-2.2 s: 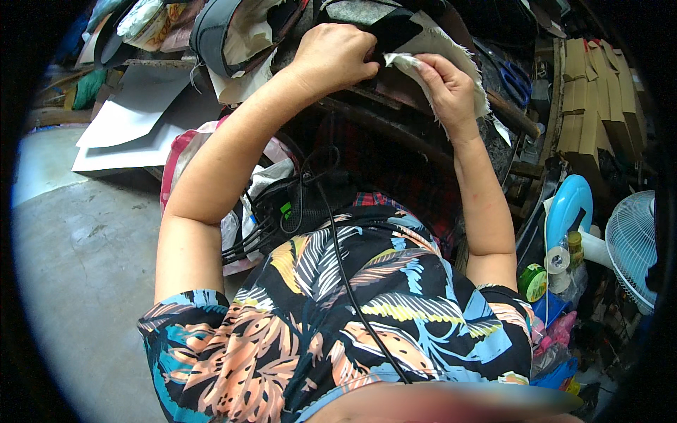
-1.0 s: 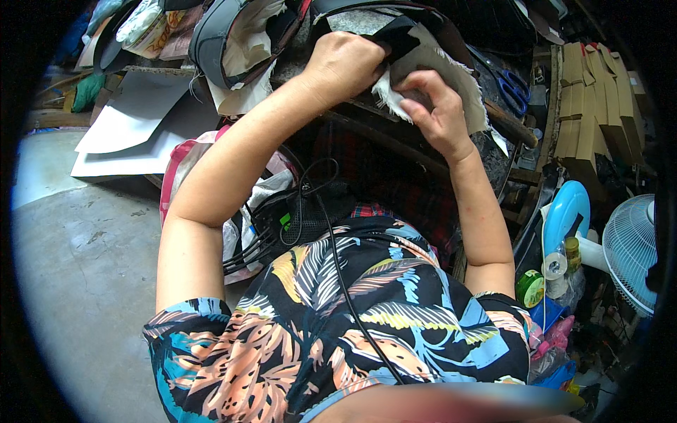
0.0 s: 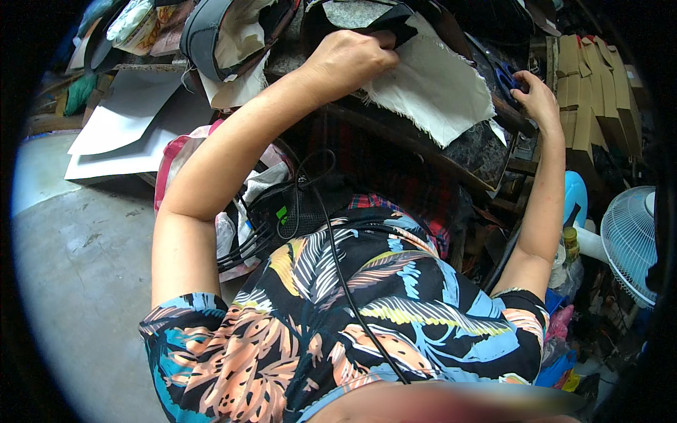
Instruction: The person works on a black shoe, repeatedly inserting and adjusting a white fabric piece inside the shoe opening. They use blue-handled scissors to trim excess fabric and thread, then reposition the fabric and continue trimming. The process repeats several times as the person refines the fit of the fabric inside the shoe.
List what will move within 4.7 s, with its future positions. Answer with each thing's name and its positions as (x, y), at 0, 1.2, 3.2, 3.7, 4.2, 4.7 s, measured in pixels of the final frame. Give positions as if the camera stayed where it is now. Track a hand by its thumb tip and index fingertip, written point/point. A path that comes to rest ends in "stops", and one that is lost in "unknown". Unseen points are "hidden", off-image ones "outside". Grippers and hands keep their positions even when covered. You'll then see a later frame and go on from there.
black shoe upper with white fabric lining: (394, 48) (391, 44) (372, 65) (375, 63) (368, 66) (366, 66)
blue-handled scissors: (499, 72) (511, 78) (508, 72) stops
left hand: (380, 63)/(384, 61) (368, 33)/(364, 33) (382, 56)/(391, 30) (386, 55)/(386, 54) (401, 41)/(397, 31) (395, 45)/(388, 37)
right hand: (517, 93)/(520, 77) (511, 112)/(524, 100) (407, 60)/(414, 60) (423, 43)/(432, 16) (422, 44)/(426, 17) (420, 45)/(431, 10)

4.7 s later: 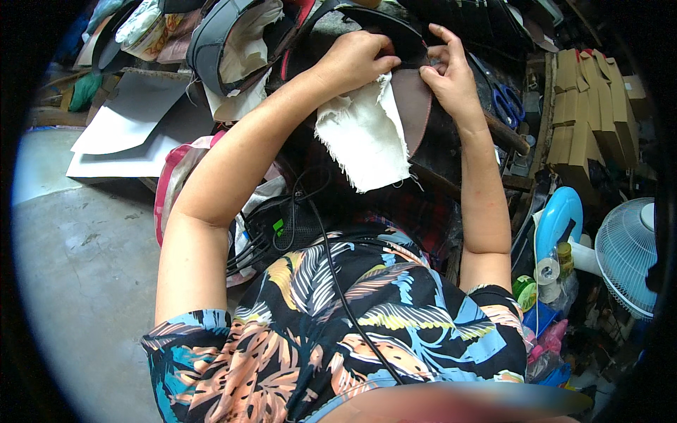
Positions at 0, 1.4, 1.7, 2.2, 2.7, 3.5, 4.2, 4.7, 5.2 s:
black shoe upper with white fabric lining: (365, 85) (366, 86) (365, 83) (375, 87) (375, 86) (384, 87) stops
left hand: (393, 64)/(387, 56) (393, 63)/(390, 54) (390, 60)/(389, 52) (397, 70)/(392, 55) (398, 72)/(397, 53) (401, 77)/(418, 67) (406, 76)/(410, 42) (407, 59)/(402, 49) (407, 63)/(401, 49)
right hand: (418, 64)/(430, 29) (409, 65)/(422, 26) (380, 88)/(399, 64) (416, 71)/(427, 69) (422, 52)/(420, 45) (427, 46)/(435, 34) (412, 67)/(422, 65) (419, 67)/(426, 68) (424, 66)/(436, 58)

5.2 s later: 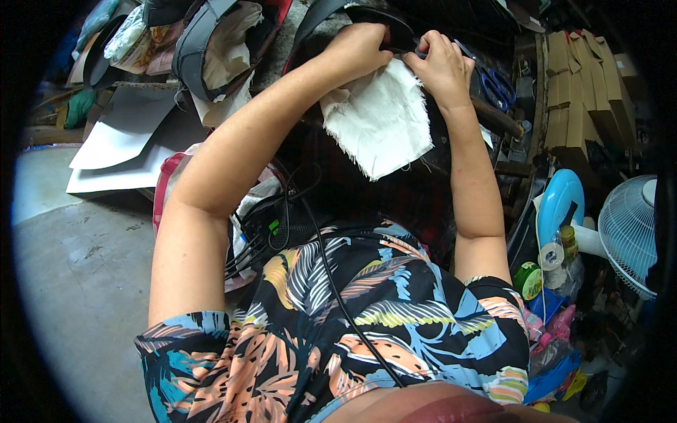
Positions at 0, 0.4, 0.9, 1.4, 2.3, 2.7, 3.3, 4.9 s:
black shoe upper with white fabric lining: (370, 77) (365, 76) (366, 81) (365, 82) (365, 79) (367, 79) (375, 47) (393, 50)
left hand: (391, 55)/(384, 42) (383, 52)/(384, 44) (380, 48)/(381, 45) (379, 58)/(384, 56) (381, 72)/(389, 62) (380, 75)/(389, 62) (420, 121)/(423, 103) (381, 59)/(383, 55)
right hand: (409, 56)/(421, 48) (399, 71)/(393, 63) (397, 76)/(392, 68) (403, 72)/(398, 65) (433, 32)/(431, 27) (406, 51)/(415, 49) (409, 26)/(409, 22) (435, 22)/(430, 20)

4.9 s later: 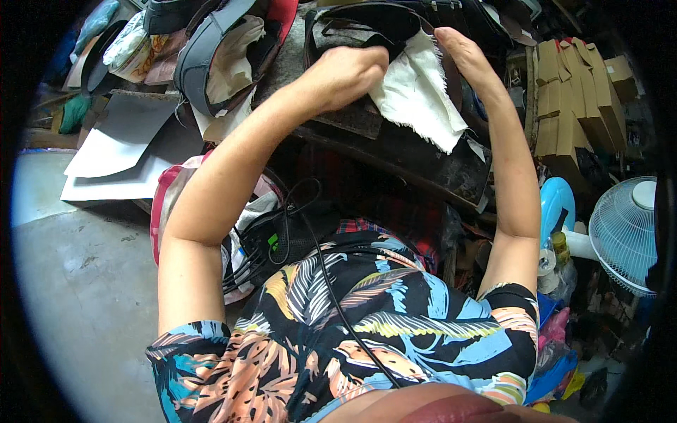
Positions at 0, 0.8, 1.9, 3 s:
blue-handled scissors: (480, 90) (480, 90) (453, 83) (492, 95)
left hand: (379, 72)/(380, 68) (390, 40)/(384, 37) (394, 40)/(387, 37) (359, 78)/(357, 43)
right hand: (431, 35)/(425, 33) (454, 54)/(451, 48) (474, 107)/(484, 86) (429, 32)/(426, 5)

